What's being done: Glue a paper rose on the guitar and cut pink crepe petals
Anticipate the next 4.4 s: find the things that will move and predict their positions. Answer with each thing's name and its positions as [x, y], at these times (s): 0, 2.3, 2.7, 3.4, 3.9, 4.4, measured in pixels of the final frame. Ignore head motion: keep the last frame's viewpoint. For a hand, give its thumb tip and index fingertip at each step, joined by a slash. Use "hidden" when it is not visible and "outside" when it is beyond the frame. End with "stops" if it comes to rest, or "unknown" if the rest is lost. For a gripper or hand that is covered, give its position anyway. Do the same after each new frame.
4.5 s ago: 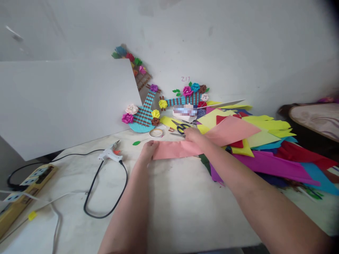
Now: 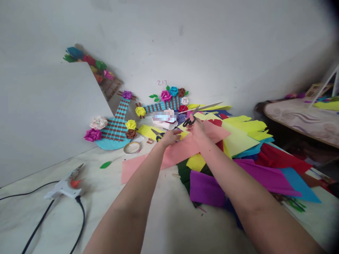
long pink crepe paper strip: [177, 150] [177, 145] [177, 145] [176, 145] [171, 141] [170, 143]
small black-handled steel scissors: [191, 119] [161, 145] [162, 154] [159, 154] [154, 165] [151, 167]
left hand: [180, 136]/[181, 133] [133, 155]/[135, 155] [132, 154]/[133, 154] [134, 158]/[141, 154] [124, 153]/[132, 147] [124, 154]/[131, 147]
right hand: [191, 114]/[189, 118] [160, 150]/[161, 140] [159, 160]/[158, 154] [156, 156]/[157, 152] [155, 163]/[155, 169] [150, 164]/[149, 172]

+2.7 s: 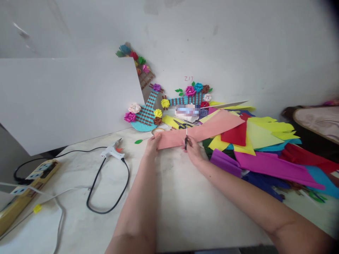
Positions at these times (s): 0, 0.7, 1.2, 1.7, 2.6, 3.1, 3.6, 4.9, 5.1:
long pink crepe paper strip: [201, 131] [200, 132] [195, 128] [195, 129] stops
small black-handled steel scissors: [186, 138] [184, 137] [182, 144] [178, 145] [176, 142] stops
left hand: [162, 134]/[162, 135] [164, 138]/[168, 136] [156, 132]/[160, 129] [156, 133]/[161, 129] [145, 132]/[158, 126] [161, 132]/[162, 131] [163, 132]/[164, 130] [165, 131]/[169, 132] [166, 131]/[170, 132]
right hand: [184, 141]/[183, 137] [182, 138]/[182, 135] [184, 141]/[181, 147] [179, 142]/[176, 149] [171, 144]/[174, 145] [171, 144]/[174, 145] [174, 141]/[176, 145] [173, 142]/[174, 147] [173, 142]/[174, 148]

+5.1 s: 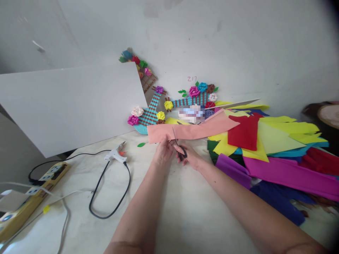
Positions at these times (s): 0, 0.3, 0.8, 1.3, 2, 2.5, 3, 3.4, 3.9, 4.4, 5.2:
left hand: [167, 135]/[171, 135] [167, 135]/[171, 134] [168, 135]/[173, 134] [168, 135]/[173, 135] [167, 135]/[172, 136] [167, 137]/[170, 136] [165, 136]/[169, 139] [165, 136]/[173, 142] [164, 137]/[174, 143] unknown

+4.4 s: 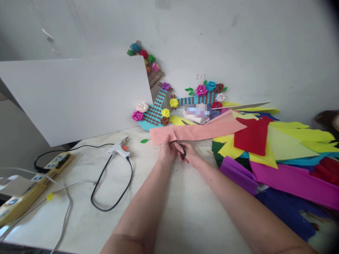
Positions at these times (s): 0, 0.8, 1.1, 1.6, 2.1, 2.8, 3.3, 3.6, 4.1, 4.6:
small black-handled steel scissors: [179, 144] [178, 144] [179, 143] [178, 144] [178, 144] [179, 141] [181, 141] [181, 140] stops
right hand: [175, 143]/[176, 150] [176, 141]/[177, 149] [175, 142]/[178, 149] [173, 141]/[177, 147] [173, 147]/[180, 139] [176, 138]/[179, 145] [174, 139]/[179, 145] [175, 139]/[180, 146] stops

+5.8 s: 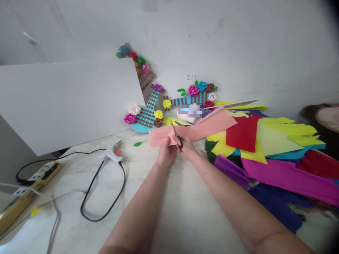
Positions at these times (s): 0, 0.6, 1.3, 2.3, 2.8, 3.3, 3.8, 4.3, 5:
long pink crepe paper strip: [194, 132] [204, 128] [202, 129] [206, 118] [225, 128] [225, 129] [226, 123] [236, 123] [239, 124]
small pink crepe paper rectangle: hidden [141, 142] [148, 137] [147, 137] [149, 136] [149, 137] [150, 136] [145, 136] [142, 139]
small black-handled steel scissors: [176, 136] [174, 145] [172, 154] [172, 154] [172, 154] [172, 154] [172, 154] [172, 154] [171, 148]
left hand: [170, 136]/[177, 141] [150, 138]/[152, 136] [153, 136]/[159, 137] [153, 136]/[159, 136] [156, 135]/[160, 136] [156, 135]/[159, 135] [157, 135]/[160, 136] [153, 135]/[155, 136] [147, 137]/[150, 137]

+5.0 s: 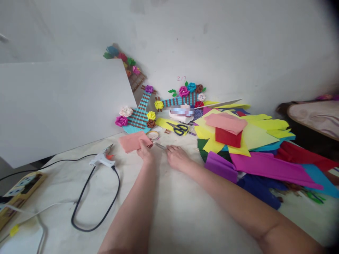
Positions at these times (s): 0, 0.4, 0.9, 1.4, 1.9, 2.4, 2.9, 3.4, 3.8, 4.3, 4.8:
small pink crepe paper rectangle: [135, 142] [146, 137] [157, 136] [166, 139] [171, 142] [168, 137] [169, 142] [172, 140] [170, 136] [163, 138] [157, 137]
small black-handled steel scissors: [165, 148] [174, 147] [181, 145] [190, 150] [190, 150] [190, 150] [190, 150] [190, 150] [190, 150] [190, 150] [188, 146]
left hand: [140, 140]/[143, 139] [152, 136]/[154, 137] [165, 137]/[165, 135] [171, 144]/[172, 138] [162, 138]/[164, 138] [157, 135]/[163, 135] [164, 141]/[169, 136] [161, 138]/[166, 137] [170, 140]/[172, 135] [164, 137]/[163, 133] [157, 137]/[156, 133]
right hand: [168, 156]/[165, 151] [181, 153]/[177, 150] [186, 147]/[186, 147] [185, 132]/[181, 139] [182, 135]/[181, 139] [177, 142]/[177, 141] [184, 135]/[180, 132] [179, 137]/[184, 143] [178, 135]/[180, 139] [181, 132]/[178, 139] [191, 147]/[189, 143]

